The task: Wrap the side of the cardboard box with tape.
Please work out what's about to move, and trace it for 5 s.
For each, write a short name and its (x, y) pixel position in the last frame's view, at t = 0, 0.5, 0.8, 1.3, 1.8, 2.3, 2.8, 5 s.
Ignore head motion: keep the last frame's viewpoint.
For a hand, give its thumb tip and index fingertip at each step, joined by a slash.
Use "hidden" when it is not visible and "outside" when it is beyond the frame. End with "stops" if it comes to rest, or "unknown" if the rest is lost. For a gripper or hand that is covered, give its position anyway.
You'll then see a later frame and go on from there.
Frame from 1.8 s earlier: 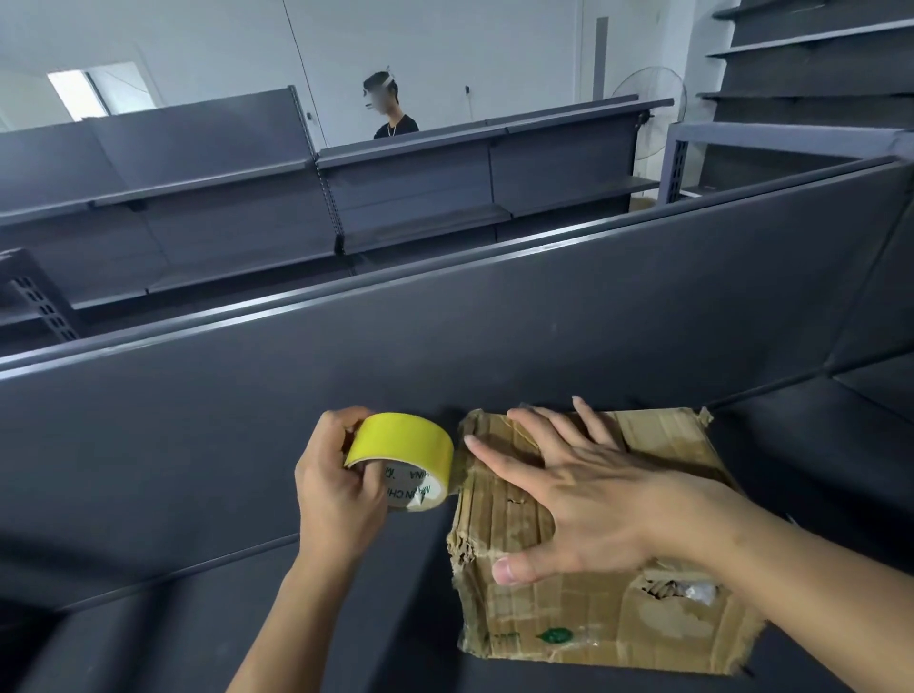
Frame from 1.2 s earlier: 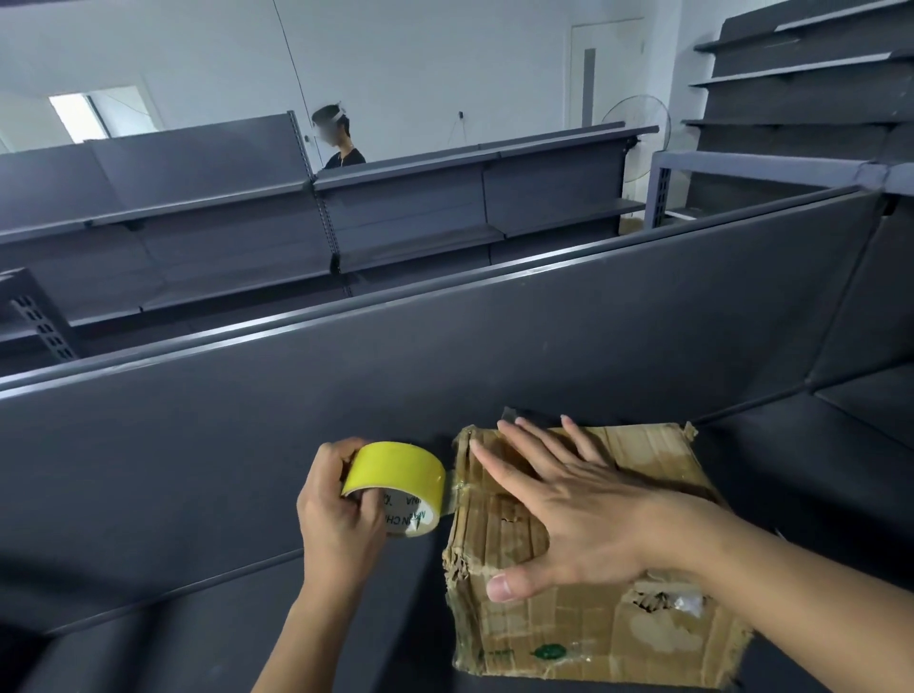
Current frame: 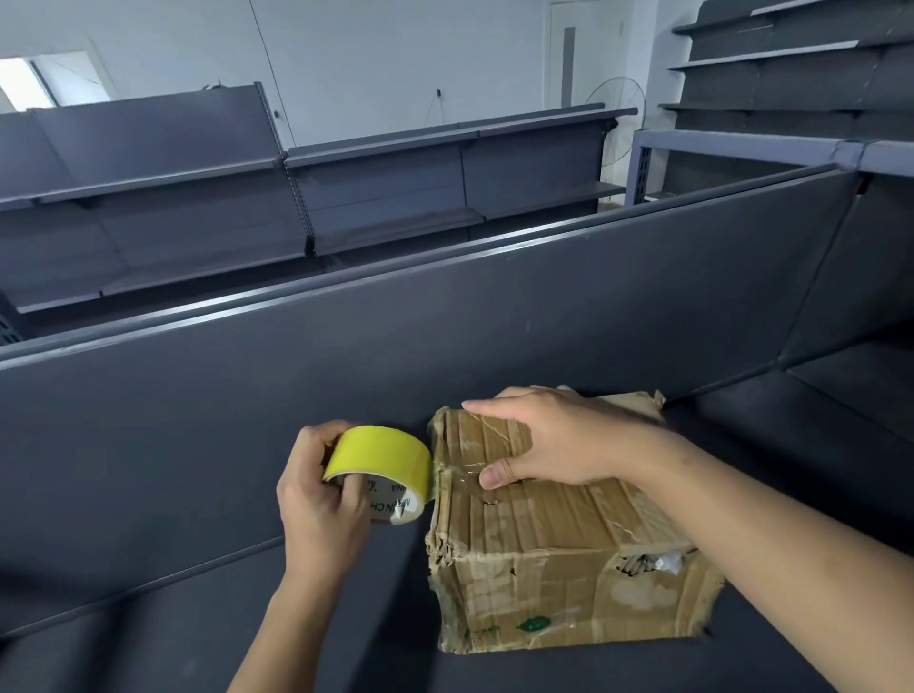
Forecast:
yellow tape roll: (380, 473) (372, 475) (377, 477) (370, 485) (387, 505) (370, 461) (474, 440) (213, 544)
worn cardboard box with shipping label: (566, 529) (578, 530) (577, 530) (552, 531) (556, 540) (500, 551) (459, 594) (495, 534)
left hand: (342, 473)/(355, 431) (337, 472)/(348, 434) (342, 477)/(352, 440) (346, 491)/(352, 455) (420, 513)/(436, 504) (370, 478)/(385, 474) (488, 473)/(445, 435) (200, 530)/(220, 467)
right hand: (475, 479)/(459, 394) (532, 485)/(494, 377) (501, 475)/(488, 378) (407, 431)/(455, 396) (410, 448)/(443, 439) (423, 375)/(432, 393) (464, 409)/(461, 386) (508, 385)/(504, 351)

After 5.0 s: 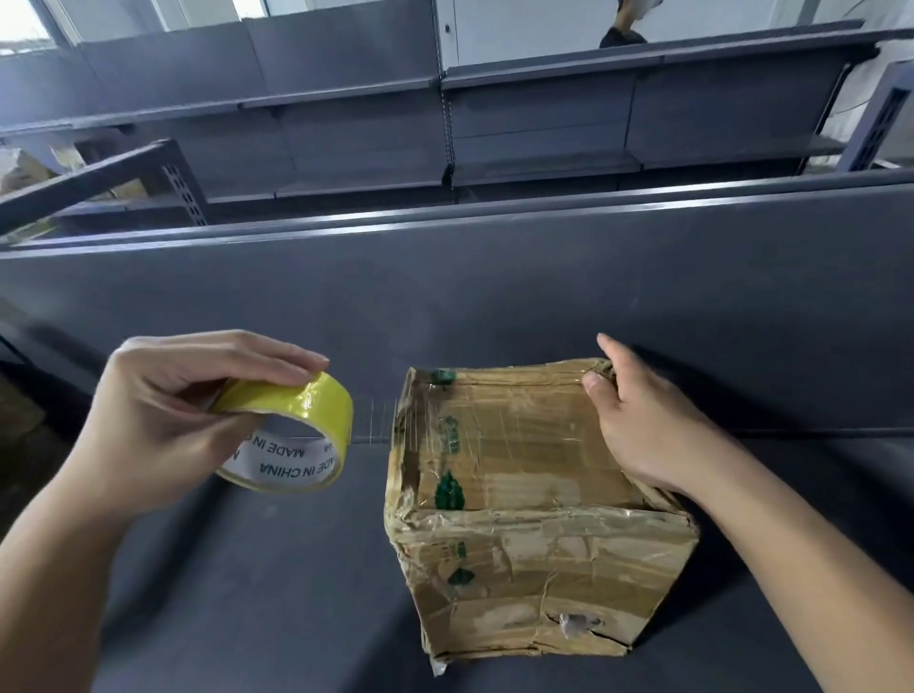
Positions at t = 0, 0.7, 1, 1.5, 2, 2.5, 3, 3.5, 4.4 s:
yellow tape roll: (283, 430) (354, 482) (347, 482) (342, 485) (397, 479) (472, 397) (559, 456) (468, 413) (269, 389)
worn cardboard box with shipping label: (531, 507) (544, 511) (537, 510) (521, 515) (507, 529) (504, 529) (478, 548) (483, 548) (480, 532)
left hand: (277, 415)/(299, 369) (349, 490)/(356, 426) (388, 508)/(361, 430) (385, 510)/(360, 428) (402, 528)/(407, 484) (406, 480)/(410, 389) (538, 462)/(536, 411) (413, 387)/(484, 321) (239, 377)/(311, 328)
right hand: (587, 365)/(597, 326) (575, 377)/(586, 312) (509, 362)/(515, 334) (409, 349)/(471, 366) (401, 411)/(396, 372) (554, 362)/(535, 333) (574, 441)/(563, 421) (571, 427)/(566, 394) (563, 440)/(570, 377)

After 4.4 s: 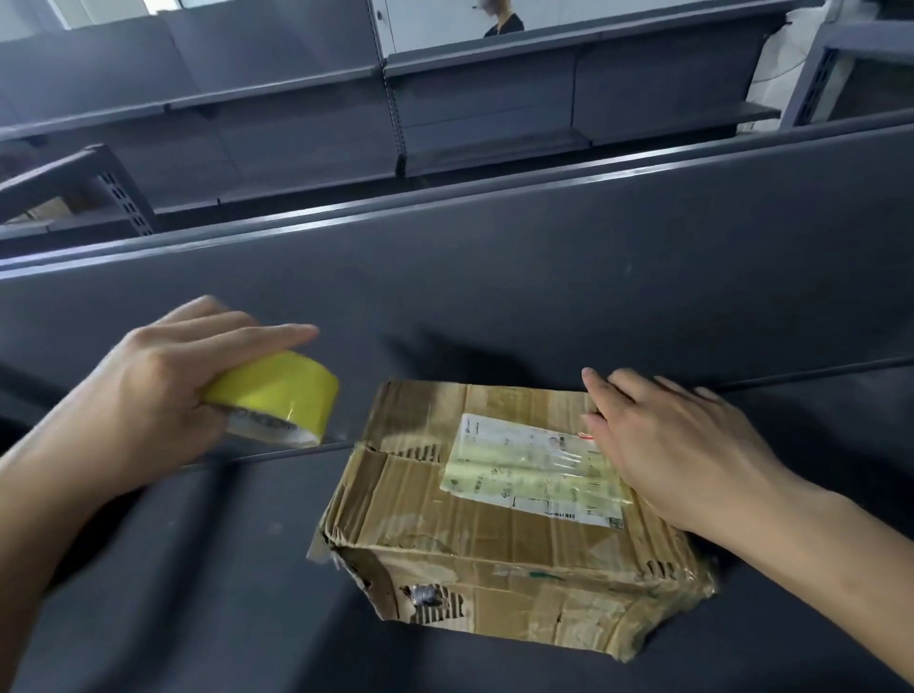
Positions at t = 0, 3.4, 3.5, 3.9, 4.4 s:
yellow tape roll: (274, 399) hidden (333, 462) (321, 465) (335, 495)
worn cardboard box with shipping label: (511, 514) (532, 528) (530, 526) (525, 530) (538, 538)
right hand: (583, 411)/(578, 349) (421, 507)/(377, 442) (409, 497)/(401, 443) (368, 491)/(400, 436) (406, 518)/(381, 446)

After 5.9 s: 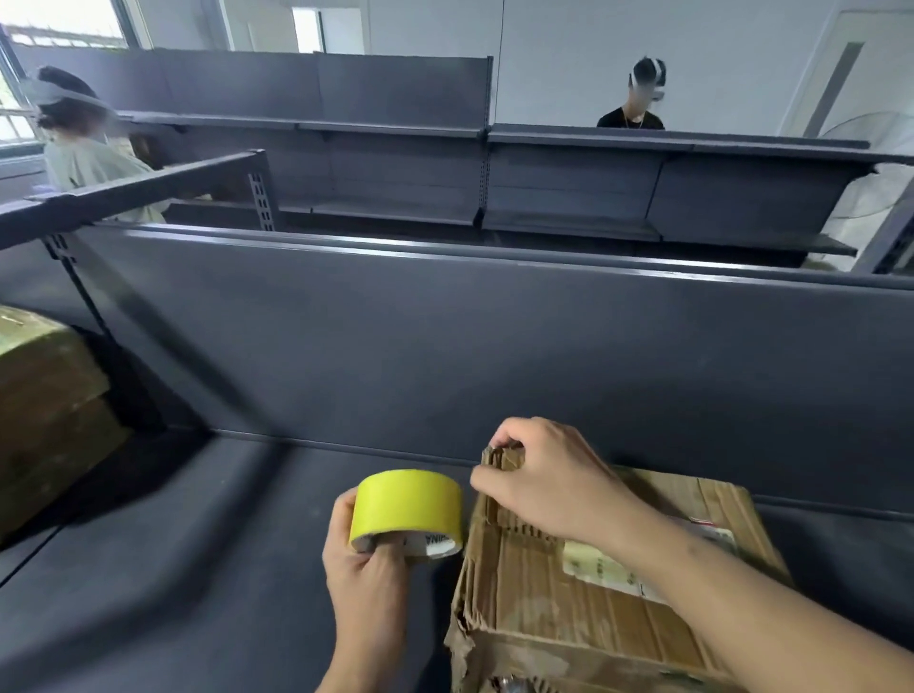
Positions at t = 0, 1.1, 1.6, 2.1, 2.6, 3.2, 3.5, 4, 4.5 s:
yellow tape roll: (407, 513) (700, 430) (543, 451) (381, 482) (415, 526) (457, 544) (451, 547) (466, 497) (677, 479)
worn cardboard box with shipping label: (617, 589) (618, 572) (601, 566) (596, 561) (605, 558) (633, 575) (617, 576) (611, 565) (615, 593)
left hand: (402, 531)/(402, 494) (699, 411)/(696, 384) (553, 454)/(608, 412) (387, 491)/(427, 442) (372, 522)/(465, 493) (450, 542)/(496, 511) (439, 547)/(485, 514) (467, 517)/(464, 496) (675, 477)/(656, 400)
right hand: (469, 471)/(489, 460) (653, 434)/(661, 440) (649, 415)/(623, 425) (643, 419)/(622, 437) (645, 426)/(625, 406) (513, 459)/(524, 384) (428, 476)/(464, 393) (525, 404)/(512, 392) (654, 436)/(644, 436)

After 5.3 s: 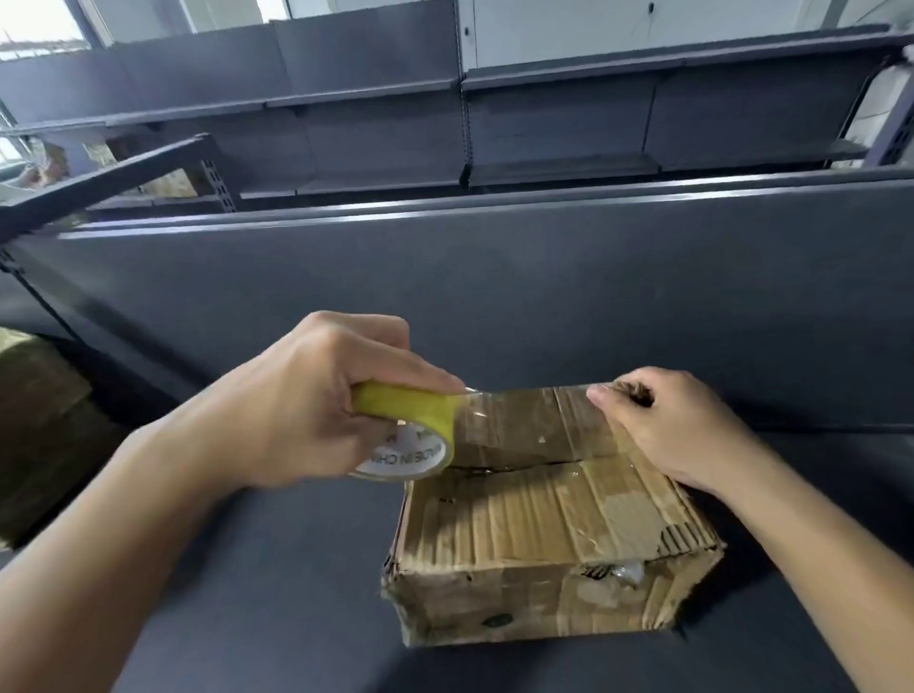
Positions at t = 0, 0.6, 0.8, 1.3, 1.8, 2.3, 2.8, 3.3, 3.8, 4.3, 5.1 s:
yellow tape roll: (404, 430) (292, 498) (328, 496) (377, 503) (378, 502) (379, 500) (356, 438) (506, 381) (323, 381) (341, 479) (406, 487)
worn cardboard box with shipping label: (550, 517) (539, 507) (541, 505) (532, 506) (517, 508) (517, 500) (474, 481) (521, 507) (511, 489) (529, 487) (530, 483)
left hand: (400, 426)/(468, 398) (276, 482)/(337, 449) (308, 488)/(354, 451) (382, 543)/(407, 460) (414, 505)/(417, 437) (378, 525)/(370, 418) (352, 472)/(352, 441) (494, 391)/(497, 328) (331, 376)/(371, 331) (320, 467)/(355, 415) (434, 515)/(443, 482)
right hand: (587, 383)/(607, 409) (581, 379)/(606, 394) (583, 379)/(612, 354) (530, 368)/(545, 383) (442, 388)/(489, 400) (375, 402)/(419, 366) (422, 358)/(413, 322) (542, 363)/(566, 374) (535, 339)/(554, 352) (541, 343)/(568, 322) (423, 366)/(481, 369)

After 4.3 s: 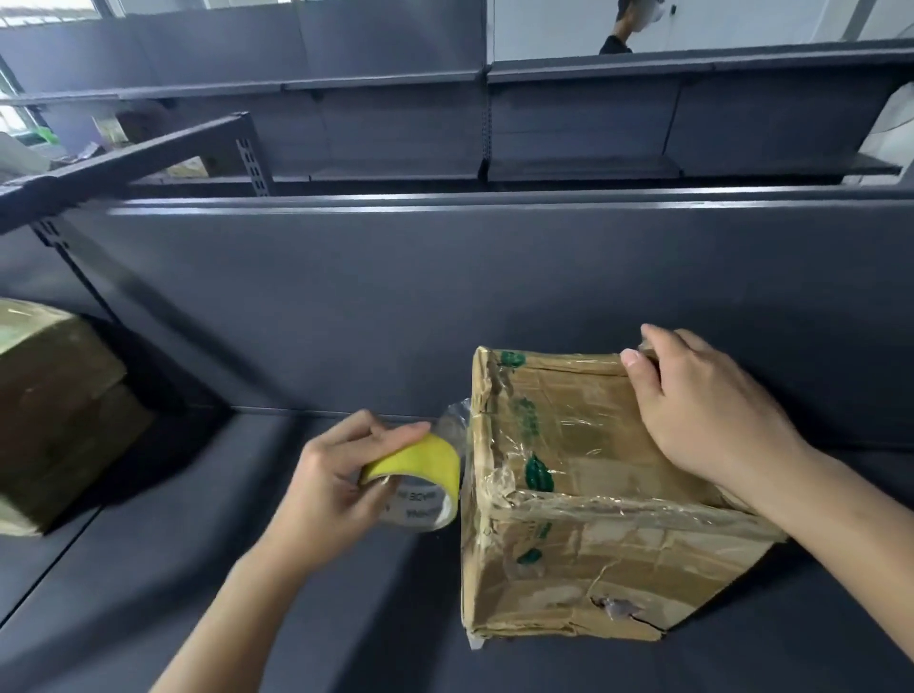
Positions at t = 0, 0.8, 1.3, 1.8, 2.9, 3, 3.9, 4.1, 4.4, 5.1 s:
yellow tape roll: (413, 481) (477, 492) (558, 442) (582, 446) (318, 520) (342, 523) (377, 537) (376, 535) (367, 526) (408, 446)
worn cardboard box with shipping label: (603, 497) (626, 497) (554, 556) (562, 554) (557, 533) (555, 532) (546, 529) (542, 530) (549, 531) (557, 487)
left hand: (390, 468)/(429, 416) (511, 524)/(516, 488) (542, 426)/(507, 434) (534, 439)/(567, 383) (281, 506)/(329, 457) (305, 513)/(344, 457) (378, 538)/(381, 491) (383, 539)/(381, 496) (395, 528)/(372, 483) (417, 452)/(397, 442)
right hand: (626, 350)/(643, 329) (511, 369)/(561, 374) (634, 422)/(606, 412) (633, 456)/(625, 377) (602, 415)/(629, 366) (606, 417)/(622, 359) (401, 413)/(449, 411) (391, 391)/(436, 413) (388, 398)/(431, 416) (524, 333)/(527, 349)

